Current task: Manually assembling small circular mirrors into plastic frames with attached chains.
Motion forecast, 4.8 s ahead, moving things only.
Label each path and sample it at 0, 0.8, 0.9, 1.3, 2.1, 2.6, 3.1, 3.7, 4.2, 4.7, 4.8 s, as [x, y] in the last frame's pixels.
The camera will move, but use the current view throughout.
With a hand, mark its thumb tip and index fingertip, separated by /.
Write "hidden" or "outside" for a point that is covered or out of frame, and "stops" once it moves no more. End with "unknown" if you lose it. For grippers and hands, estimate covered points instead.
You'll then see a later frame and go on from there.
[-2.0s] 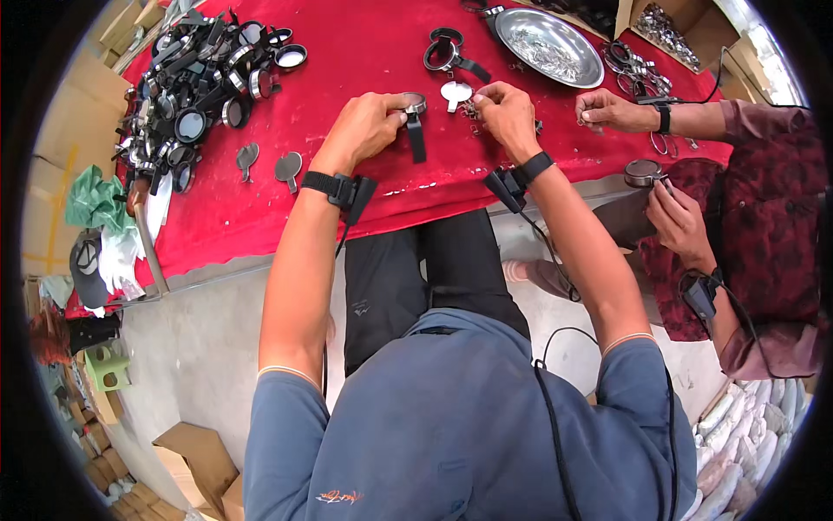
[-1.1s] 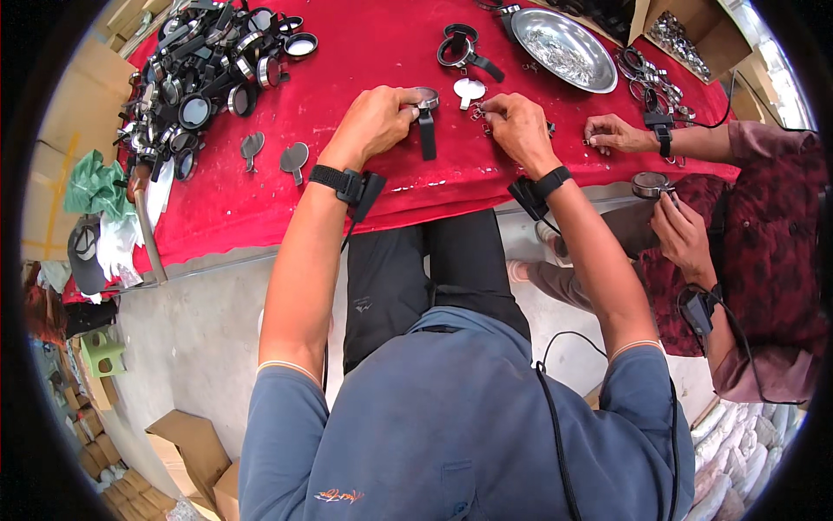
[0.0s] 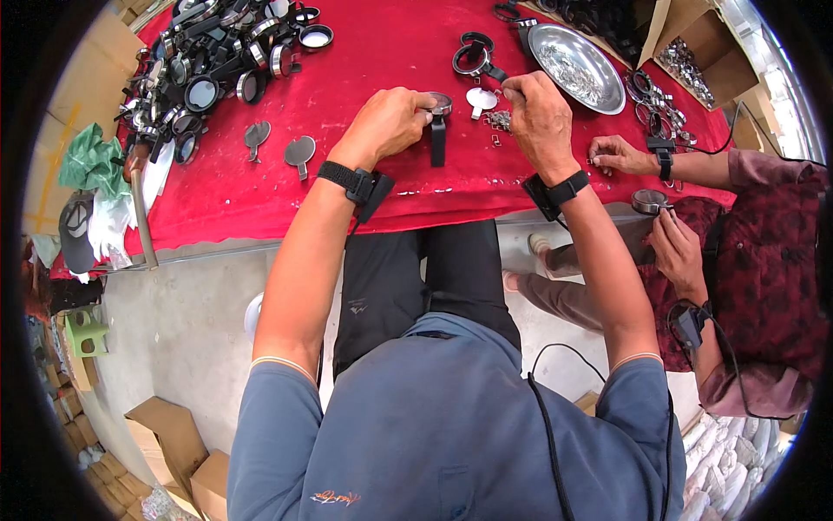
right hand: [509, 90]/[511, 87] [477, 108]/[468, 108] [474, 108]/[466, 109] [458, 118]/[454, 114] [451, 118]/[445, 112] [448, 113]/[446, 108] [446, 114]/[440, 109] [577, 90]/[576, 84] [574, 95]/[571, 91] stops

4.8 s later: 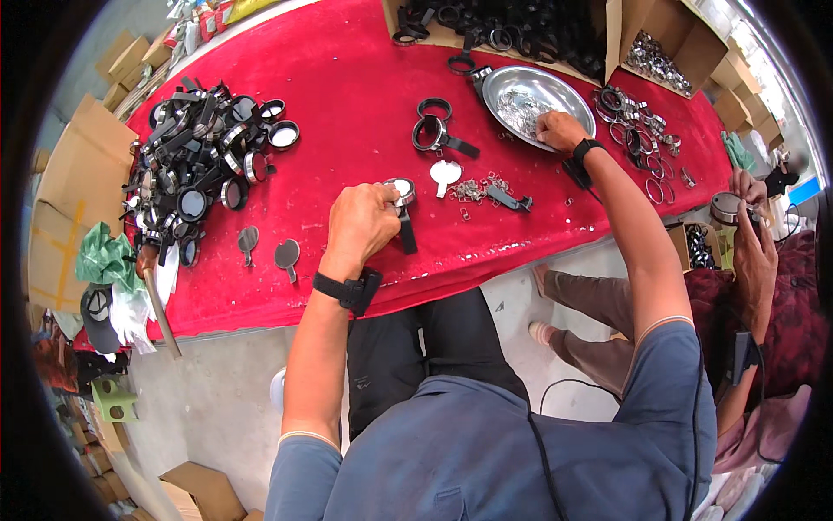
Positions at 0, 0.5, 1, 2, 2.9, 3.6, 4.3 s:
right hand: [540, 135]/[538, 133] [533, 133]/[534, 129] [538, 135]/[539, 132] [551, 116]/[553, 118] [440, 239]/[440, 232] [431, 199]/[421, 193] [414, 195]/[404, 191]

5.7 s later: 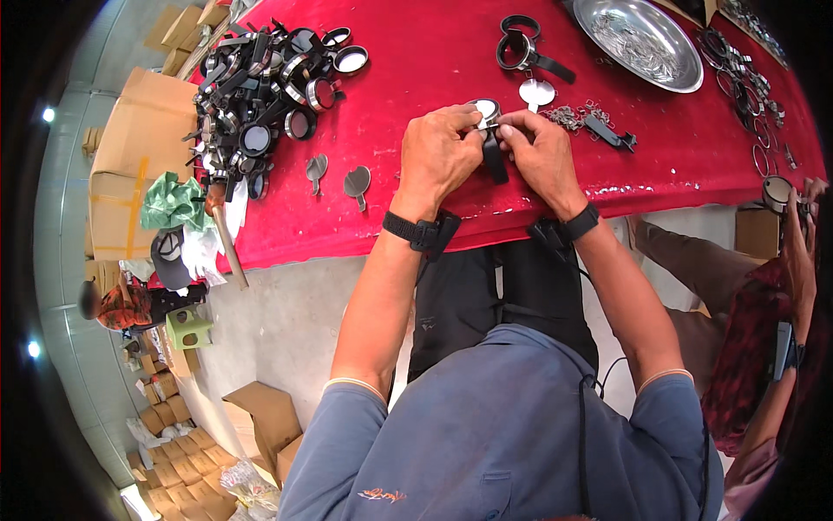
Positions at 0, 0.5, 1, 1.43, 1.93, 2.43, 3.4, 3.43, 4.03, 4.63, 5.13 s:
round mirror in black handled frame: [488, 122] [490, 121] [488, 124] [491, 122] [496, 119] [499, 122] [488, 124] [490, 125] [204, 23] hidden hidden
black ring frame with handle and metal band: [517, 52] [517, 52] [517, 52] [517, 52] [517, 52] [517, 52] [517, 52] [517, 52] [517, 52] [521, 33] [442, 138]
black plastic handle tool: [608, 133] [608, 133] [594, 124] [602, 129] [541, 102] [514, 123] hidden hidden [636, 117] [635, 116] [650, 120]
left hand: [474, 129]/[479, 114] [480, 129]/[485, 114] [496, 149]/[481, 114] [504, 155]/[482, 112] [509, 153]/[489, 112] [505, 145]/[490, 110] [509, 158]/[485, 115] [506, 158]/[482, 113] [222, 9]/[194, 8] [528, 51]/[494, 5] [446, 154]/[445, 104]
right hand: [502, 132]/[496, 125] [509, 151]/[492, 123] [602, 131]/[602, 117] [619, 142]/[609, 117] [550, 123]/[547, 108] [515, 134]/[514, 105] [610, 125]/[591, 101] [625, 121]/[609, 99] [645, 125]/[642, 105] [644, 124]/[643, 103] [576, 133]/[584, 108]

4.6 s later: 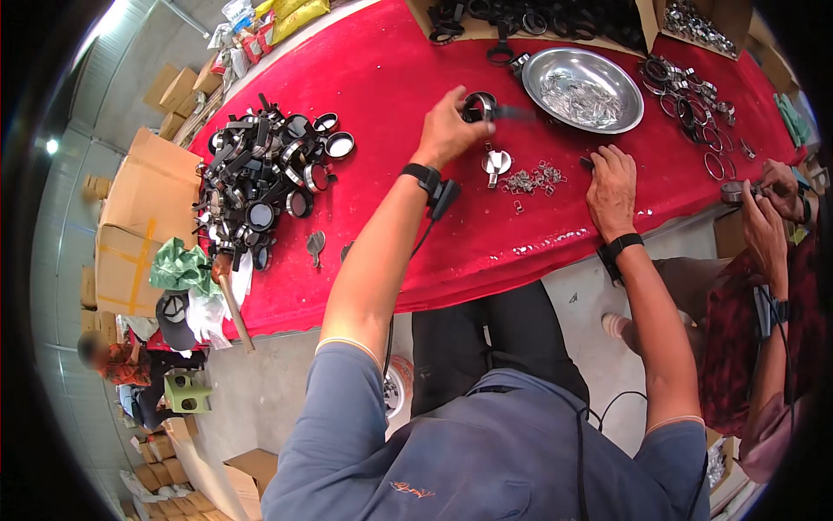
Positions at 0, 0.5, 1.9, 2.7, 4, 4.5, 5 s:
black ring frame with handle and metal band: [480, 111] [421, 213] [446, 210] [444, 212] [439, 217] [449, 213] [456, 214]
round mirror disc with tab: [496, 163] [496, 163] [497, 172] [452, 199] [446, 204] [454, 200] [457, 200]
left hand: [489, 125]/[458, 86] [427, 225]/[423, 181] [444, 209]/[429, 185] [461, 211]/[446, 188] [458, 215]/[447, 195] stops
right hand: [597, 169]/[594, 151] [533, 192]/[537, 169] [518, 166]/[521, 165] [466, 199]/[470, 191] [469, 210]/[470, 207] [476, 193]/[482, 193] [468, 195]/[476, 203]

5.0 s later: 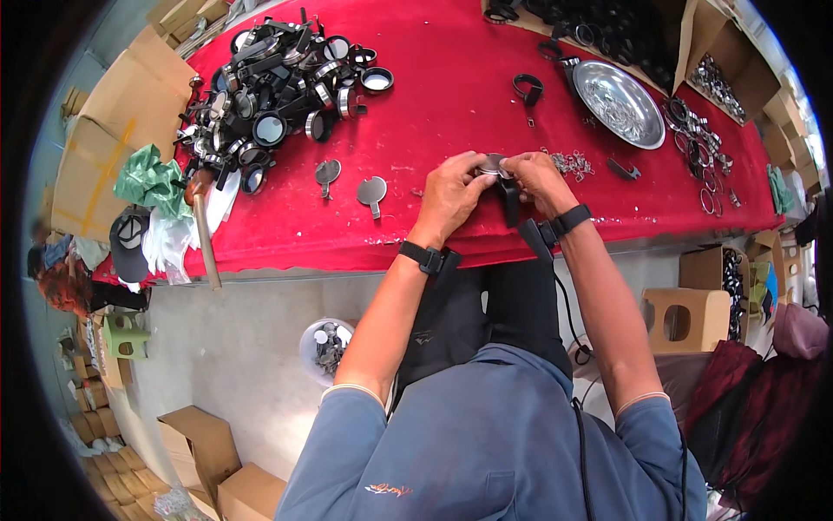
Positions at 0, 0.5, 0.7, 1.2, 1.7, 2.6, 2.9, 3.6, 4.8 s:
black ring frame with handle and metal band: [497, 173] [496, 178] [499, 174] [492, 164] [496, 163] [482, 160] [484, 156] [495, 163] [490, 165]
small wire spring clip: hidden hidden [548, 183] [549, 184] [517, 176] hidden hidden hidden hidden
left hand: [489, 179]/[480, 156] [503, 208]/[498, 163] [499, 205]/[496, 162] [494, 194]/[490, 152] [502, 189]/[498, 152] [476, 169]/[486, 153] [475, 164]/[487, 151] [488, 166]/[496, 151] [477, 167]/[492, 151]
right hand: [499, 162]/[505, 172] [504, 162]/[504, 171] [570, 179]/[568, 178] [555, 180]/[554, 169] [528, 175]/[526, 169] [492, 173]/[491, 166] [492, 173]/[490, 161] [506, 200]/[509, 183] [609, 128]/[609, 125]

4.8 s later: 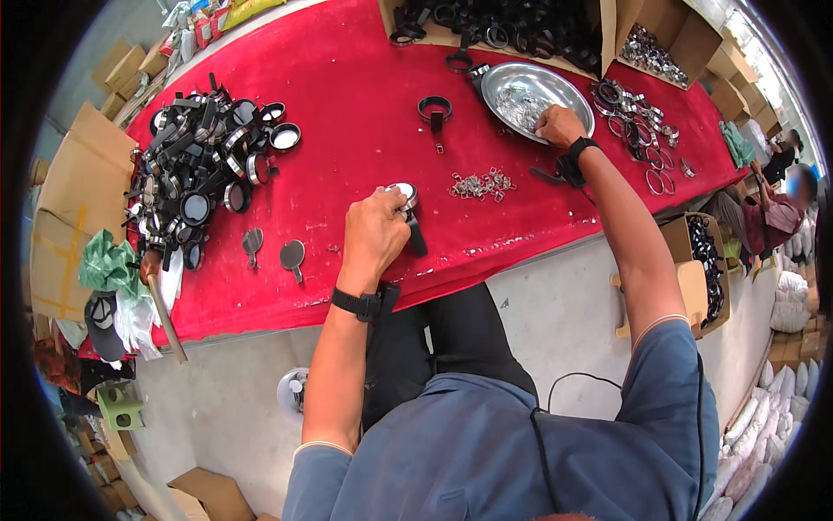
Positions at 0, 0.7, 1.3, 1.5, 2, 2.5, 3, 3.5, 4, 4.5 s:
right hand: [540, 129]/[540, 126] [537, 121]/[534, 118] [482, 164]/[476, 164] [444, 186]/[441, 188] [417, 194]/[414, 201] stops

